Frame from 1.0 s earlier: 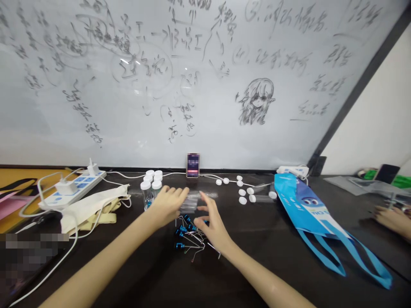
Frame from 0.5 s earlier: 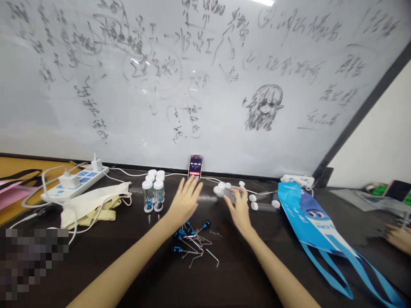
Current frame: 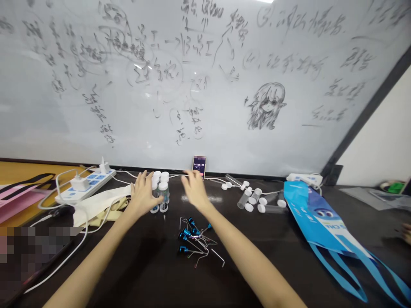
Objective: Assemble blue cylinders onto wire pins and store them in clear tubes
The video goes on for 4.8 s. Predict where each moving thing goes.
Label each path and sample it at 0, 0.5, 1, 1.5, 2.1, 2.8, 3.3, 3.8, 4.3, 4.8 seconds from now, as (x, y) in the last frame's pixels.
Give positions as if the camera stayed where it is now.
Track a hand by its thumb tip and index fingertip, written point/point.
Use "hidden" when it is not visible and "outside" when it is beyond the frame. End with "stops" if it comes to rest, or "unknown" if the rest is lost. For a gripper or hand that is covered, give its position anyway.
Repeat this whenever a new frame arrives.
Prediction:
bunch of clear tubes with white caps: (163, 194) (158, 195) (157, 196) (172, 200) (176, 220) (177, 218) (164, 211) (165, 218) (167, 228) (161, 223)
handful of white caps: (164, 180) (164, 176) (168, 178) (185, 185) (191, 206) (195, 204) (219, 192) (229, 193) stops
left hand: (161, 193)/(154, 174) (157, 197)/(159, 179) (160, 197)/(160, 179) (187, 210)/(185, 182) (181, 229)/(187, 212) (173, 227)/(185, 209) (163, 225)/(173, 210) (166, 230)/(178, 212) (163, 237)/(176, 223) (161, 220)/(173, 218)
right hand: (184, 177)/(185, 171) (160, 180)/(167, 174) (167, 181)/(171, 175) (183, 187)/(185, 182) (187, 203)/(186, 206) (189, 202)/(188, 207) (213, 192)/(214, 187) (185, 217)/(181, 210) (177, 234)/(174, 229) (193, 222)/(194, 225)

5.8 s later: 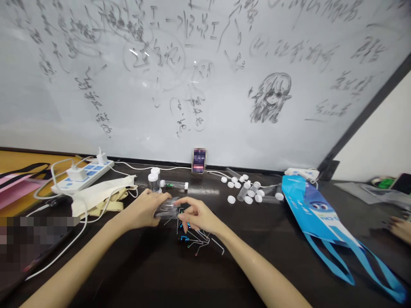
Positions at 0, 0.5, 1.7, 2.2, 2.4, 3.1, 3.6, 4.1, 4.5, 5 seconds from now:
bunch of clear tubes with white caps: (164, 210) (165, 201) (156, 205) (163, 202) (166, 204) (160, 205) (171, 195) (207, 195) (243, 179) (242, 188)
left hand: (157, 215)/(171, 203) (161, 200)/(173, 195) (150, 200)/(164, 199) (156, 208)/(167, 193) (161, 213)/(171, 195) (150, 200)/(166, 199) (161, 200)/(171, 185) (208, 205)/(211, 182) (162, 184)/(151, 169) (164, 182)/(157, 171)
right hand: (178, 217)/(173, 207) (180, 209)/(171, 208) (184, 205)/(186, 214) (186, 209)/(180, 208) (180, 222)/(170, 210) (187, 209)/(186, 214) (182, 211)/(182, 190) (204, 189)/(207, 180) (237, 173)/(242, 164) (208, 171)/(214, 166)

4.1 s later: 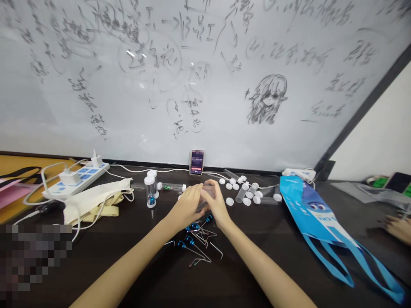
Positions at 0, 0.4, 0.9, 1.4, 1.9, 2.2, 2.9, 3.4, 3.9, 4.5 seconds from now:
bunch of clear tubes with white caps: (204, 198) (241, 181) (240, 190) stops
pair of clear tubes with white caps: (151, 190) (151, 190) (151, 184) (146, 186) (152, 191) (156, 203) (160, 218) (151, 210) (162, 204) (152, 199)
pair of white caps: (150, 177) (150, 177) (152, 176) (187, 173) (220, 171) hidden hidden hidden hidden hidden
left hand: (206, 208)/(209, 185) (158, 187)/(146, 172) (160, 185)/(154, 174) (158, 185)/(156, 179) (159, 200)/(161, 191) (155, 210)/(163, 201) (154, 218)/(169, 213) (154, 206)/(166, 206) (155, 210)/(169, 201) (150, 200)/(164, 192)
right hand: (201, 191)/(204, 182) (235, 175)/(240, 165) (206, 173)/(212, 168) (143, 179)/(152, 179) (216, 168)/(217, 165) (207, 174)/(207, 169) (172, 226)/(171, 220) (178, 222)/(181, 225) (168, 229)/(163, 215) (174, 211)/(168, 216)

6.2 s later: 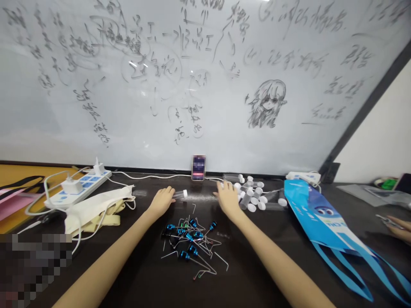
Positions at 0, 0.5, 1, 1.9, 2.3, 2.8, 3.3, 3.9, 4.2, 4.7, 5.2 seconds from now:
clear tube with white cap: hidden (173, 214) (167, 216) (152, 201) (156, 202) (159, 203) (183, 213) (219, 195) stops
white cap: hidden (194, 192) (193, 226) (199, 201) (198, 203) (219, 189) hidden hidden hidden hidden hidden
wire pin with blue cylinder: hidden hidden hidden hidden hidden hidden hidden (212, 229) (212, 229) (221, 222) (197, 200)

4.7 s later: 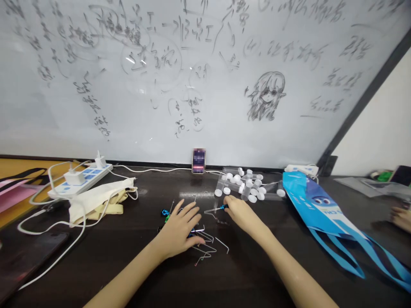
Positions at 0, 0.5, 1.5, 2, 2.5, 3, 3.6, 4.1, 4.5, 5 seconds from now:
wire pin with blue cylinder: (222, 208) (198, 189) hidden hidden hidden hidden hidden hidden hidden hidden
bent wire pin with blue cylinders: hidden hidden hidden (212, 235) (209, 234) (205, 228) (203, 226) (205, 229) (204, 228) (207, 235)
left hand: (206, 243)/(204, 219) (214, 270)/(214, 230) (207, 236)/(218, 226) (205, 241)/(209, 244) (208, 237)/(207, 239) (204, 232)/(204, 235) (204, 229)/(203, 234) (203, 232)/(202, 236) (209, 232)/(204, 236) (211, 235)/(202, 240)
right hand: (227, 208)/(223, 208) (193, 193)/(194, 188) (211, 235)/(213, 236) (212, 250)/(204, 231) (212, 221)/(213, 238) (207, 234)/(208, 216) (207, 235)/(208, 212) (211, 222)/(211, 232) (209, 224)/(209, 232) (210, 224)/(209, 240)

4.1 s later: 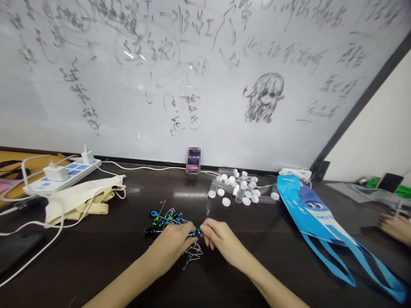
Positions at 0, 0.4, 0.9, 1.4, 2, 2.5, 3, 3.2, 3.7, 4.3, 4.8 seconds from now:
bent wire pin with blue cylinders: (196, 233) (195, 232) (197, 240) (197, 239) (191, 260) (184, 271) stops
wire pin with green cylinder: (157, 221) (157, 221) (157, 221) (157, 221) (157, 221) (157, 221) (160, 205) (179, 210) (197, 233) (194, 228) (195, 228)
left hand: (194, 236)/(192, 241) (200, 236)/(194, 241) (201, 240)/(192, 245) (202, 239)/(196, 251) (194, 274)/(187, 262) (166, 200)/(162, 202) (163, 193)/(161, 199) (173, 195)/(176, 203) (191, 235)/(193, 237) (187, 231)/(189, 234) (189, 230)/(188, 234)
right hand: (202, 226)/(202, 236) (200, 228)/(199, 236) (201, 228)/(199, 246) (203, 250)/(197, 221) (224, 206)/(216, 209) (221, 217)/(218, 207) (225, 220)/(220, 221) (202, 212)/(195, 219) (200, 220)/(210, 242) (193, 235)/(196, 220) (199, 226)/(200, 230)

